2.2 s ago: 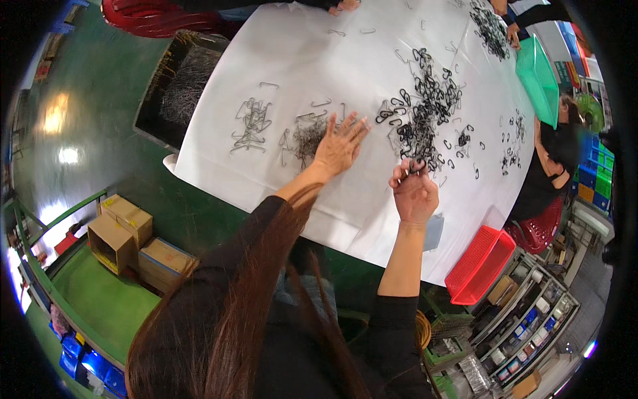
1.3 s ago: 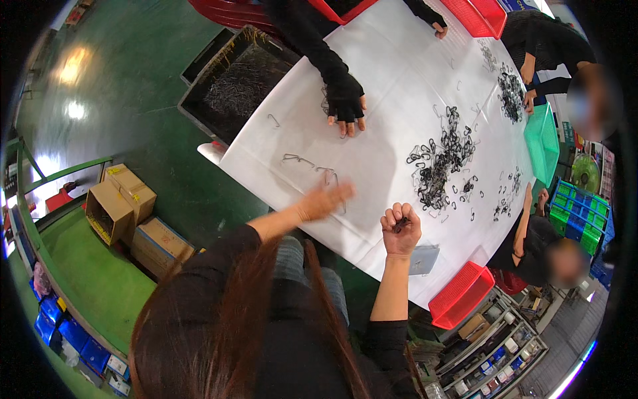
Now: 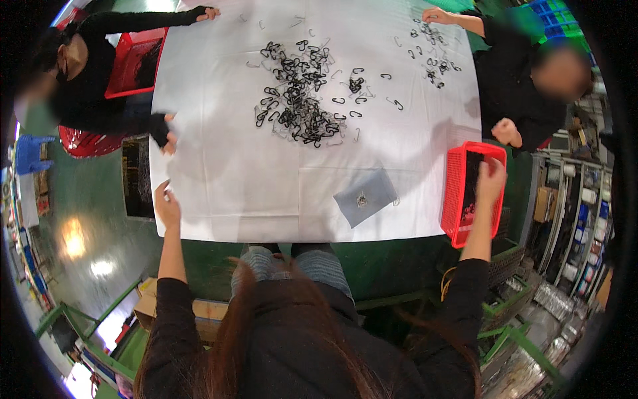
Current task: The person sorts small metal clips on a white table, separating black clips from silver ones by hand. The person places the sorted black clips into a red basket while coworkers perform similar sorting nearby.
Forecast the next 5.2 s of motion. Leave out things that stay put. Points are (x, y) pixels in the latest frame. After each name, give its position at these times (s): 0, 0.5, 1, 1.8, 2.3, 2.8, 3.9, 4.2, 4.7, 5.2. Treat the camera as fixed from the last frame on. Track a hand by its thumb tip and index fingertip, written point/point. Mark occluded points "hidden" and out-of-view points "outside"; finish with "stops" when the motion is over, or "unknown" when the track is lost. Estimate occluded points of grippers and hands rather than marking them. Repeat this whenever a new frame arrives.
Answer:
handful of black clips: hidden hidden hidden (210, 158) (207, 147) (204, 135) (201, 163) (201, 170) (200, 195) (218, 185)
left hand: (169, 192)/(167, 180) (234, 160)/(225, 147) (240, 165)/(231, 150) (207, 161)/(211, 156) (238, 108)/(233, 104) (203, 124)/(206, 122) (210, 138)/(214, 136) (195, 161)/(203, 153) (191, 187)/(201, 183) (211, 174)/(221, 174)
right hand: (479, 163)/(487, 159) (269, 141)/(272, 115) (261, 167)/(257, 149) (265, 134)/(264, 126) (271, 137)/(273, 130) (263, 142)/(267, 138) (230, 145)/(237, 144) (221, 164)/(227, 159) (216, 178)/(217, 168) (251, 134)/(250, 128)

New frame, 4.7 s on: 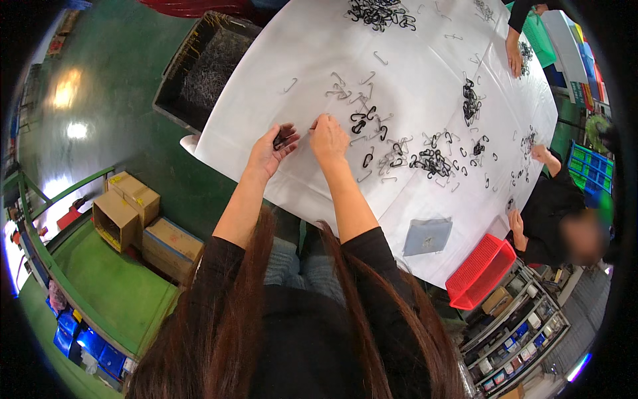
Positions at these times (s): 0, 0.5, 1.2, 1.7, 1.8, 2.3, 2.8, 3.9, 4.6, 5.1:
handful of black clips: (281, 140) (317, 146) (335, 143) (331, 144) (328, 146) (326, 146) (318, 151) (329, 155) (321, 153) (332, 159)
left hand: (276, 124)/(291, 126) (317, 129)/(327, 136) (330, 126)/(346, 131) (324, 128)/(338, 131) (323, 128)/(339, 131) (318, 127)/(334, 132) (311, 132)/(326, 138) (326, 136)/(339, 142) (321, 132)/(333, 136) (333, 139)/(346, 144)
right hand: (311, 132)/(319, 123) (379, 119)/(382, 113) (364, 133)/(367, 128) (361, 135)/(363, 127) (358, 134)/(360, 125) (351, 135)/(354, 125) (359, 141)/(365, 140) (355, 160)/(361, 152) (391, 153)/(396, 152) (375, 159)/(383, 153)

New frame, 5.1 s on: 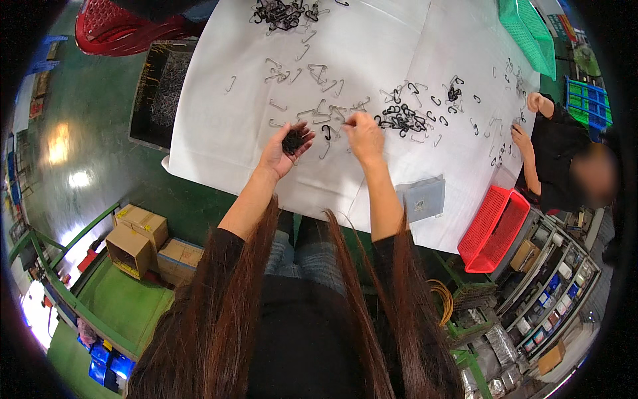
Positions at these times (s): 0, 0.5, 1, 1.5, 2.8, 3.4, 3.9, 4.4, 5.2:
handful of black clips: (292, 142) (304, 140) (481, 219) hidden hidden hidden hidden hidden hidden
left hand: (287, 122)/(303, 124) (300, 121)/(315, 125) (493, 206)/(492, 214) (372, 159)/(370, 137) (327, 149)/(328, 125) (189, 94)/(191, 89) (200, 90)/(205, 82) (199, 92)/(202, 85) (289, 164)/(289, 142)
right hand: (339, 130)/(346, 123) (323, 140)/(331, 133) (435, 246)/(438, 242) (443, 250)/(444, 246) (412, 225)/(412, 221) (352, 207)/(354, 203) (346, 211)/(347, 207) (349, 212)/(350, 209) (318, 179)/(320, 169)

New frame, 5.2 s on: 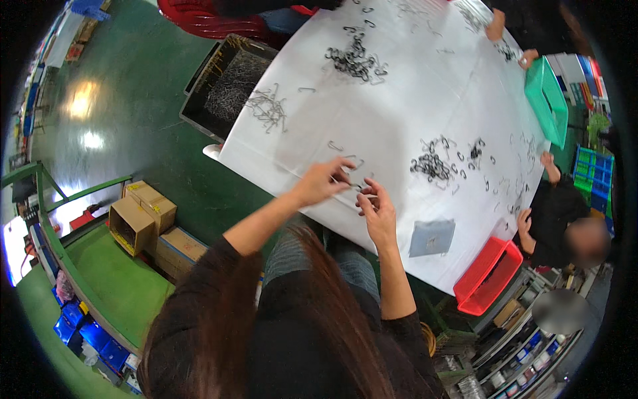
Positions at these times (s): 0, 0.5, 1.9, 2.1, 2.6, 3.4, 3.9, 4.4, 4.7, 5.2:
pile of mixed black and silver clips: (432, 165) (432, 165) (432, 165) (432, 165) (413, 165) (406, 164) stops
handful of black clips: hidden hidden hidden hidden hidden hidden (431, 169) (429, 168) (408, 169) (389, 153)
left hand: (344, 182)/(348, 163) (371, 180)/(383, 164) (254, 93)/(251, 72) (330, 104)/(333, 80) (405, 156)/(413, 150) (431, 144)/(431, 139) (433, 156)/(435, 162) (429, 158)/(433, 161) (411, 150)/(417, 162) (391, 138)/(400, 148)
right hand: (364, 200)/(365, 192) (421, 250)/(420, 249) (486, 286)/(487, 285) (505, 280)/(509, 281) (418, 184)/(426, 173) (449, 178)/(453, 178) (444, 171)/(446, 170) (443, 171)/(447, 170) (442, 174)/(446, 174) (419, 132)/(423, 130)

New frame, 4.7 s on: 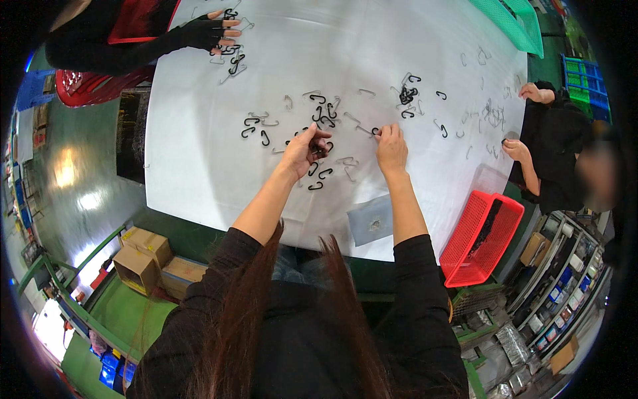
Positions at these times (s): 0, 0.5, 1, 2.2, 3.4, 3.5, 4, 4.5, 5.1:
handful of black clips: (318, 149) (287, 140) (273, 135) (275, 133) (275, 139) (272, 145) (270, 152) (244, 159) (224, 162)
left hand: (312, 125)/(328, 135) (281, 123)/(299, 128) (271, 116)/(279, 125) (271, 119)/(284, 121) (267, 121)/(284, 126) (264, 127)/(279, 131) (261, 135)/(278, 138) (231, 143)/(249, 142) (213, 145)/(229, 145)
right hand: (373, 136)/(378, 134) (319, 99)/(324, 94) (353, 104)/(358, 99) (319, 120)/(326, 113) (347, 119)/(349, 112) (339, 128)/(341, 121) (312, 132)/(313, 126) (262, 121)/(266, 115) (247, 149)/(251, 142)

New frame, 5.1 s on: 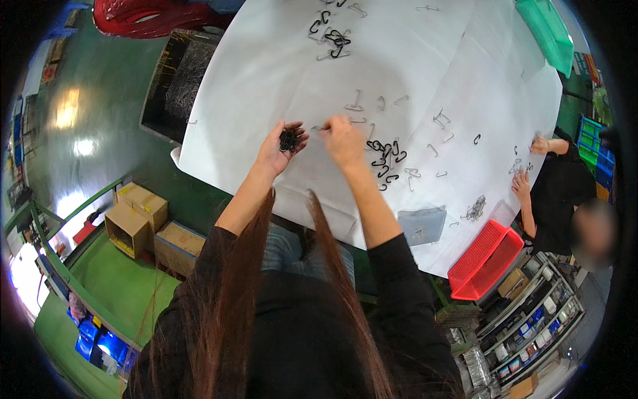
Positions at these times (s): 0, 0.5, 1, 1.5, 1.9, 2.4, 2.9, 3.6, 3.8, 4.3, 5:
handful of black clips: (289, 140) (302, 140) (314, 143) (333, 149) (325, 146) (357, 156) (347, 155) (343, 151) (335, 151) (334, 151) (338, 159)
left hand: (282, 119)/(299, 124) (294, 118)/(313, 125) (314, 121)/(328, 132) (333, 126)/(347, 139) (327, 124)/(337, 137) (360, 135)/(372, 147) (349, 133)/(360, 145) (343, 130)/(354, 141) (336, 126)/(343, 140) (342, 128)/(350, 140) (341, 136)/(352, 149)
right hand: (321, 134)/(326, 128) (324, 142)/(331, 140) (370, 148)/(376, 146) (391, 143)/(398, 144) (410, 138)/(411, 139) (389, 160)/(392, 152) (382, 164)/(389, 158) (388, 158)/(390, 156) (402, 158)/(404, 158) (398, 149)/(403, 151) (384, 177)/(385, 182)

